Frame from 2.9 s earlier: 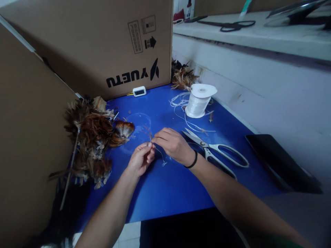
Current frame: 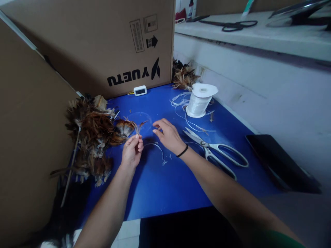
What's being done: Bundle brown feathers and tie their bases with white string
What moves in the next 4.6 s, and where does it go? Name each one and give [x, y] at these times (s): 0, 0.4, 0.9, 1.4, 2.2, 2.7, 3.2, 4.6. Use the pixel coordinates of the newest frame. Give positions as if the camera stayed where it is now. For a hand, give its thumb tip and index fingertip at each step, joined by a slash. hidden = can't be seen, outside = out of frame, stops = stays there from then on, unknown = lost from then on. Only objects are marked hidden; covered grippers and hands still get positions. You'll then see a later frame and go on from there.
small brown feather bundle: [138, 130] [137, 130] [138, 130] [142, 131] [135, 130] [144, 132] [149, 134] [146, 133]
left hand: [141, 135]/[142, 137] [139, 135]/[140, 136] [140, 136]/[141, 137] [145, 138]/[145, 139] [137, 135]/[138, 136] [146, 139]/[147, 141] [150, 141]/[151, 144] [147, 141]/[148, 143]
right hand: [154, 131]/[151, 130] [154, 140]/[154, 141] [155, 130]/[157, 131] [152, 131]/[155, 131] [148, 132]/[147, 134] [153, 137]/[149, 136] [154, 138]/[152, 135] [154, 138]/[153, 129]

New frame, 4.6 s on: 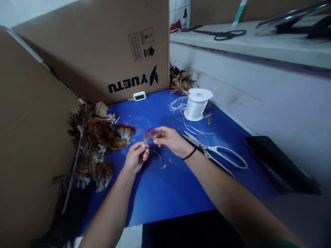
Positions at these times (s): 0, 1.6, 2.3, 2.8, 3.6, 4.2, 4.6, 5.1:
small brown feather bundle: [145, 137] [154, 149] [152, 148] [151, 148] [137, 134] [142, 137] [150, 141] [152, 142]
fan-shaped clump of brown feathers: [126, 132] [126, 132] [126, 132] [123, 133] [136, 128] stops
small grey-brown feather tuft: hidden hidden hidden hidden [146, 133] [156, 135] [156, 138] [159, 144]
left hand: [147, 145]/[147, 147] [150, 154]/[152, 160] [148, 153]/[152, 157] [147, 153]/[151, 156] [135, 138]/[135, 140] [143, 141]/[143, 142] [150, 145]/[149, 148] [152, 147]/[152, 150]

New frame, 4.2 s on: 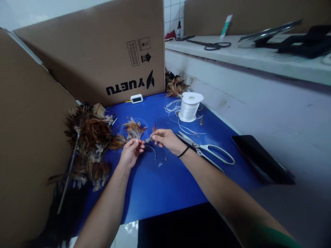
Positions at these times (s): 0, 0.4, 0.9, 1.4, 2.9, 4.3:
small brown feather bundle: [139, 136] [146, 140] [149, 142] stops
small grey-brown feather tuft: [152, 134] [152, 137] [155, 143] [156, 144] [157, 146] [156, 149]
left hand: [140, 140]/[140, 142] [146, 144]/[146, 147] [149, 146]/[149, 149] stops

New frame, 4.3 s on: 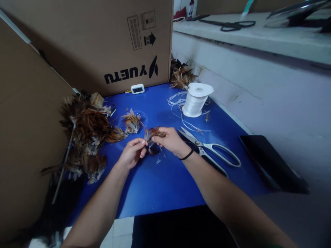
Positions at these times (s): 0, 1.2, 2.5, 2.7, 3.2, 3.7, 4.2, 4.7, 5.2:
small brown feather bundle: [148, 136] [148, 134] [149, 135] [149, 135] [153, 136] [155, 135] [152, 135] [145, 130] [139, 129]
small grey-brown feather tuft: [155, 146] [162, 160] stops
left hand: [146, 141]/[146, 145] [146, 143]/[146, 145] [148, 144]/[147, 147] [146, 142]/[146, 145] [150, 144]/[150, 147] [148, 142]/[152, 147] [149, 142]/[150, 147] [145, 139]/[146, 141] [139, 136]/[140, 139]
right hand: [152, 139]/[151, 137] [150, 137]/[149, 136] [148, 139]/[148, 138] [147, 143]/[148, 139] [148, 141]/[148, 141] [149, 140]/[152, 144] [148, 143]/[149, 140] [151, 142]/[150, 140] [167, 160]/[164, 158]

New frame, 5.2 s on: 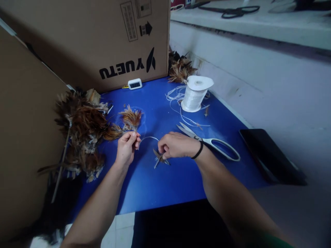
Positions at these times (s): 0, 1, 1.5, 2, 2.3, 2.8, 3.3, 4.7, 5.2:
small brown feather bundle: [136, 125] [143, 128] [144, 128] [146, 128] stops
left hand: [137, 133]/[138, 136] [144, 137]/[145, 141] [144, 136]/[146, 141] [145, 137]/[147, 141] [145, 137]/[146, 141] [145, 137]/[146, 142] [145, 136]/[146, 141] [147, 138]/[149, 142] [144, 138]/[145, 143]
right hand: [165, 156]/[162, 155] [158, 128]/[153, 131] [159, 128]/[157, 133] [158, 130]/[156, 134] [156, 132]/[155, 135] [151, 137]/[148, 139] [153, 136]/[152, 143] [155, 130]/[154, 128] [145, 141]/[145, 137]

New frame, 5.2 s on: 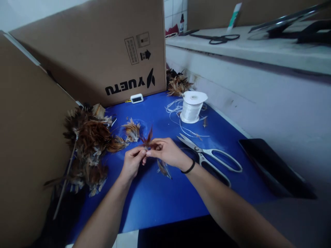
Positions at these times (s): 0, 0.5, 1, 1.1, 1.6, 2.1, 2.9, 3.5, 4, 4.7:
small brown feather bundle: [148, 143] [142, 137] [143, 136] [143, 135] [138, 136] [140, 137] [148, 141] [136, 137] [137, 137] [152, 142]
small grey-brown feather tuft: [163, 168] [163, 168] [163, 168] [163, 168] [163, 168] [163, 168] [163, 168] [163, 168] [160, 167] [159, 154]
cut piece of white string: hidden hidden [178, 150] [178, 150] [169, 149] [150, 143] [157, 141] [164, 143] stops
left hand: [146, 150]/[147, 155] [143, 149]/[144, 151] [144, 148]/[144, 150] [143, 148]/[144, 149] [140, 146]/[141, 148] [141, 146]/[142, 149] [148, 150]/[149, 153] [138, 145]/[139, 146] [140, 145]/[141, 147] [151, 152]/[153, 156]
right hand: [147, 153]/[147, 149] [151, 148]/[148, 144] [201, 138]/[196, 139] [191, 149]/[187, 150] [177, 148]/[175, 150] [157, 142]/[157, 142] [157, 148]/[155, 150] [164, 155]/[164, 159] [168, 171]/[168, 174] [159, 154]/[159, 156]

